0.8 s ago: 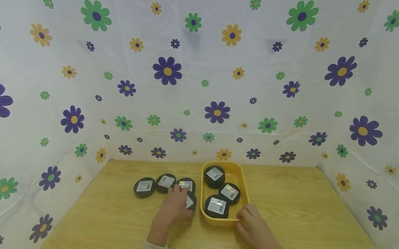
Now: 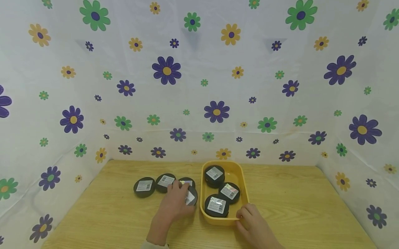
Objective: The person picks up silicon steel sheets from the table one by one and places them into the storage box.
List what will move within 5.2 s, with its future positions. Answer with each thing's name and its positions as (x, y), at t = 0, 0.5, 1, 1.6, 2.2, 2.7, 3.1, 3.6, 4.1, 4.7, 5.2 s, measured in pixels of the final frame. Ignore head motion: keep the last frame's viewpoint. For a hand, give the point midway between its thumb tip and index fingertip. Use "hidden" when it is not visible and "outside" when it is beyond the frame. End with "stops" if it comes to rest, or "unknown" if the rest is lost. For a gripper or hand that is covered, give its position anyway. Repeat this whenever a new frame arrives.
black round disc with label: (188, 197) (188, 194) (189, 192) (190, 191) (195, 190) (203, 189) (211, 189) (219, 184) (225, 183) (229, 183) (231, 187)
left hand: (185, 190) (187, 188) (189, 185) (189, 184) (194, 184) (202, 182) (209, 184) (216, 178) (221, 178) (226, 179) (227, 183)

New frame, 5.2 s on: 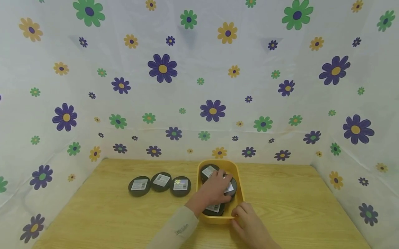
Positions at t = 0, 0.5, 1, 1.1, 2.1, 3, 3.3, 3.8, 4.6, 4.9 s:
left hand: (223, 182) (223, 183) (224, 182) (223, 182) (223, 183) (196, 169) (188, 173) (175, 175) (166, 172) (165, 174)

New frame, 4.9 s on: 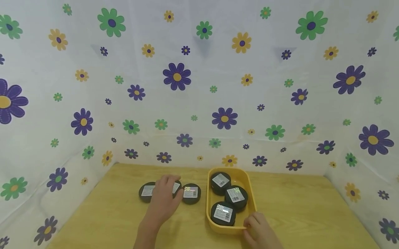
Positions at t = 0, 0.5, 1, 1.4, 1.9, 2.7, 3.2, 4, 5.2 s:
left hand: (176, 180) (180, 182) (184, 186) (187, 189) (188, 189) stops

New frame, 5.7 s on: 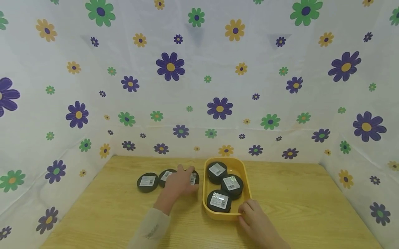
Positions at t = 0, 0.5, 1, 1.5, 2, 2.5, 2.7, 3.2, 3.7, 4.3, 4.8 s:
black round disc with label: (190, 179) (191, 177) (196, 175) (205, 178) (213, 187) (216, 192) (217, 193) (219, 196) stops
left hand: (190, 173) (191, 172) (197, 172) (204, 177) (213, 186) (216, 192) (216, 191) (220, 191) stops

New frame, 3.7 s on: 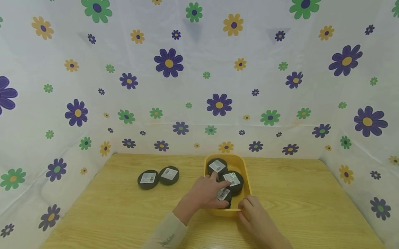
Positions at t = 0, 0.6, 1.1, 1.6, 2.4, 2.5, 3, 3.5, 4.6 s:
left hand: (222, 188) (222, 188) (221, 189) (220, 188) (215, 180) (212, 180) (196, 177) (187, 178) (167, 176)

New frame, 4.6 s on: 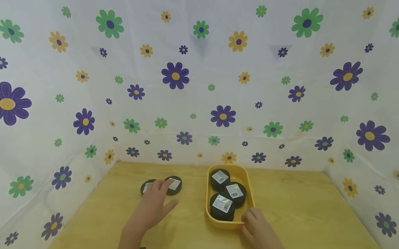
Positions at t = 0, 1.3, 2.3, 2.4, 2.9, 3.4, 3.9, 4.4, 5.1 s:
black round disc with label: (150, 188) (151, 187) (151, 187) (151, 188) (151, 189) (150, 191) (151, 194) (157, 191) (175, 189)
left hand: (171, 186) (156, 177) (154, 183) (154, 183) (153, 184) (152, 185) (154, 188) (159, 184) (176, 184)

